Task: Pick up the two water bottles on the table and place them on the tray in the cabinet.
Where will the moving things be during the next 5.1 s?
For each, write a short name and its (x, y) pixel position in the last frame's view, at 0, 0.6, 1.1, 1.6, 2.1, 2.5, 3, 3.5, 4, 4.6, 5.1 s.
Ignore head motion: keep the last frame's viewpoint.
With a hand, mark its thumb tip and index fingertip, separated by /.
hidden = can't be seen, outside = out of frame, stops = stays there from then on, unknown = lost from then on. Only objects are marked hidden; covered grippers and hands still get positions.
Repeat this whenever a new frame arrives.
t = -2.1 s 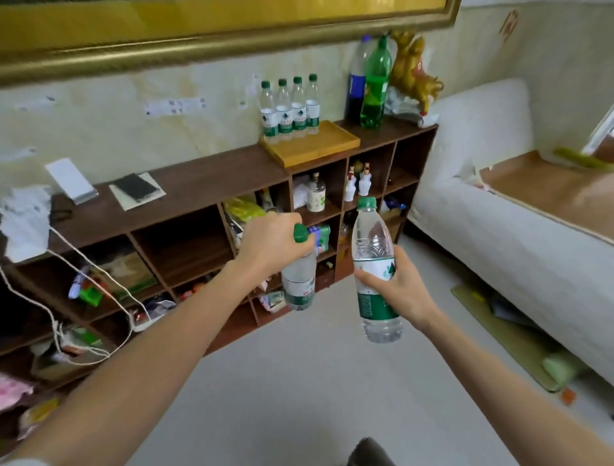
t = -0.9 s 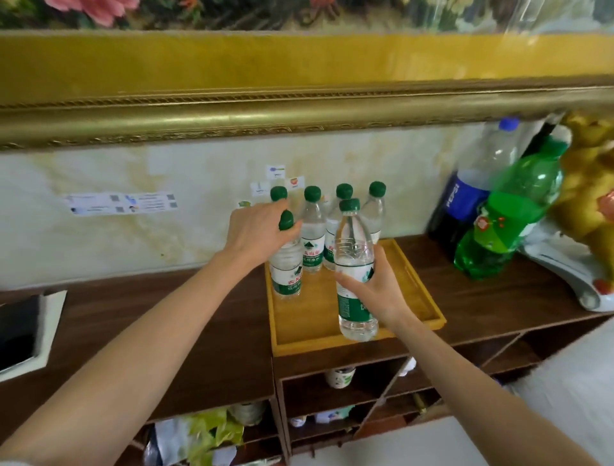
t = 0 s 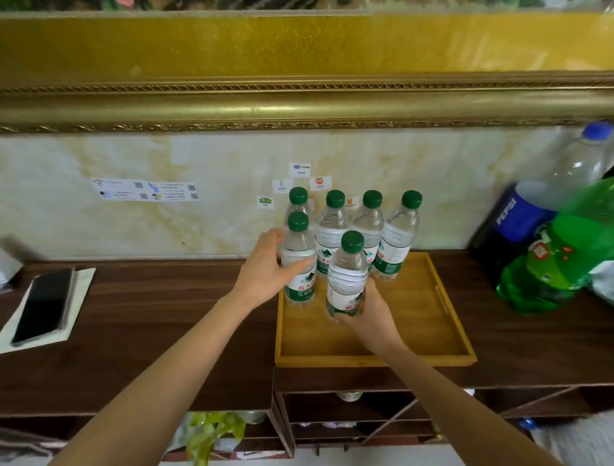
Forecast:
green-capped water bottle: (346, 277) (335, 259) (335, 260) (335, 260) hidden hidden hidden hidden hidden hidden hidden
left hand: (312, 257)/(292, 233) (307, 271)/(290, 239) (288, 275)/(272, 247) outside unknown
right hand: (330, 318)/(349, 275) (321, 294)/(343, 267) (326, 314)/(340, 296) (203, 427)/(196, 406) unknown

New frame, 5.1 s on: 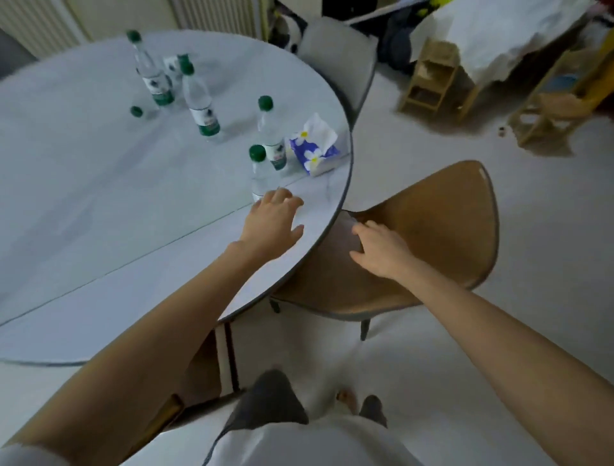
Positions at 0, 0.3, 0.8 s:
left hand: (304, 223)/(301, 198) (272, 165)/(259, 131) (255, 149)/(247, 157)
right hand: (350, 248)/(352, 227) (314, 163)/(314, 142) (262, 118)/(255, 96)

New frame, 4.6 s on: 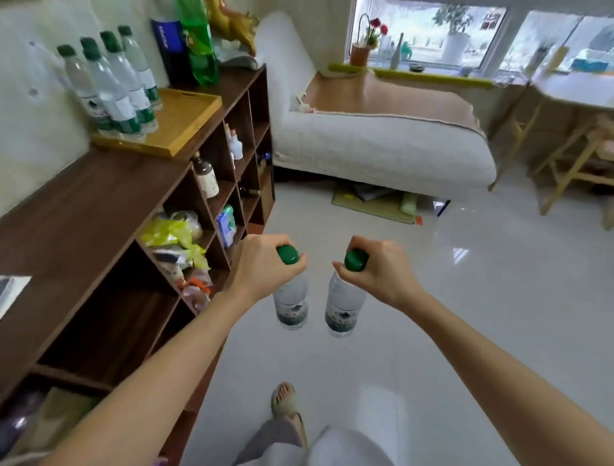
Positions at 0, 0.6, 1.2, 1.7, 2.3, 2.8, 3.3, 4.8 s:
green-capped water bottle: (290, 290) (236, 121) (192, 77) (156, 59) (155, 72) (151, 75) stops
green-capped water bottle: (346, 294) (273, 97) (207, 47) (175, 40) (170, 48) (169, 51) (167, 52) (159, 67)
left hand: (304, 253)/(292, 257) (234, 84)/(229, 91) (177, 34)/(172, 42) (146, 27)/(143, 32) (151, 44)/(128, 42) (152, 59)/(117, 35) (144, 59)/(108, 32) (148, 63)/(115, 31)
right hand: (334, 262)/(352, 258) (261, 97)/(272, 94) (187, 40)/(193, 39) (156, 37)/(161, 31) (159, 48)/(136, 33) (169, 65)/(137, 27) (167, 66)/(135, 24) (168, 84)/(166, 82)

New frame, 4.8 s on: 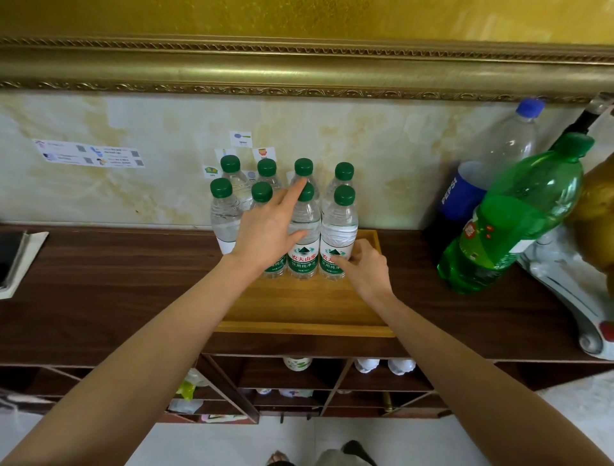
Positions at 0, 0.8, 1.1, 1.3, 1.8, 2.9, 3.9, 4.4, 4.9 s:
left hand: (306, 229)/(300, 174) (298, 264)/(277, 224) (300, 294)/(279, 262) (303, 309)/(288, 279) (314, 317)/(297, 309) (306, 328)/(289, 308) unknown
right hand: (331, 257)/(346, 248) (338, 272)/(353, 256) (334, 278)/(350, 251) (327, 278)/(344, 251) (326, 283)/(343, 255) (355, 293)/(359, 275) unknown

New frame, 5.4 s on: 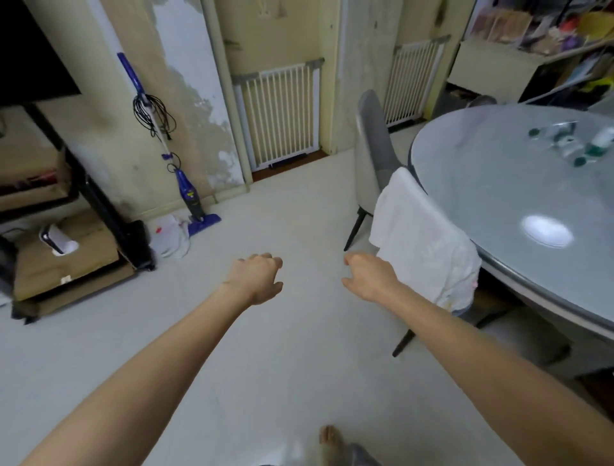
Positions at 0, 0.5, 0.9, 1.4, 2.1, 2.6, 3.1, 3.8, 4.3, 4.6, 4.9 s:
green-capped water bottle: (554, 131) (554, 131) (554, 131) (554, 131) (554, 131) (554, 131) (554, 131) (549, 129) (546, 124) (548, 101) (516, 91)
green-capped water bottle: (570, 148) (570, 148) (570, 148) (570, 148) (570, 148) (570, 148) (570, 148) (566, 148) (558, 141) (533, 111) (485, 94)
left hand: (281, 280)/(278, 264) (266, 147)/(263, 143) (299, 100)/(298, 98) (321, 68)/(320, 69) (409, 60)/(413, 63) (474, 72)/(481, 76) (536, 92)/(544, 97) (545, 122)/(557, 133) (541, 119)/(553, 128) (544, 95)/(546, 105) (512, 87)/(512, 93)
right hand: (345, 274)/(349, 262) (309, 149)/(311, 145) (325, 101)/(329, 100) (342, 73)/(346, 73) (415, 74)/(421, 76) (472, 85)/(478, 90) (519, 104)/(521, 111) (582, 141)/(562, 158) (565, 138)/(555, 147) (538, 108)/(534, 117) (491, 90)/(485, 100)

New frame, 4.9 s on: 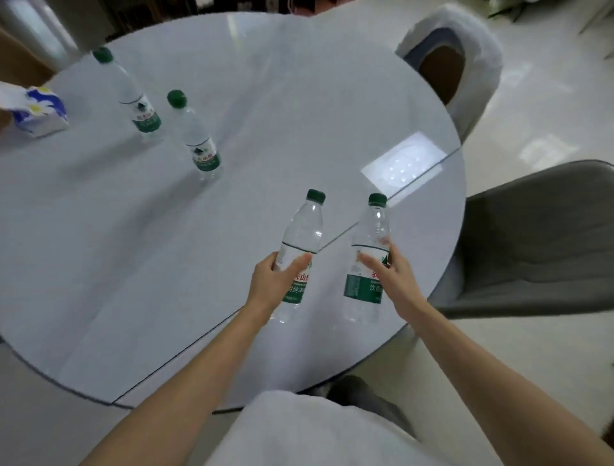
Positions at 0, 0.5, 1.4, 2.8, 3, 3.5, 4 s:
green-capped water bottle: (298, 256) (545, 395) outside outside outside outside outside
green-capped water bottle: (367, 259) (591, 457) outside outside outside outside outside
left hand: (309, 258)/(302, 262) (563, 399)/(541, 404) outside outside outside outside outside
right hand: (360, 255)/(368, 243) (589, 450)/(598, 431) outside outside outside outside outside

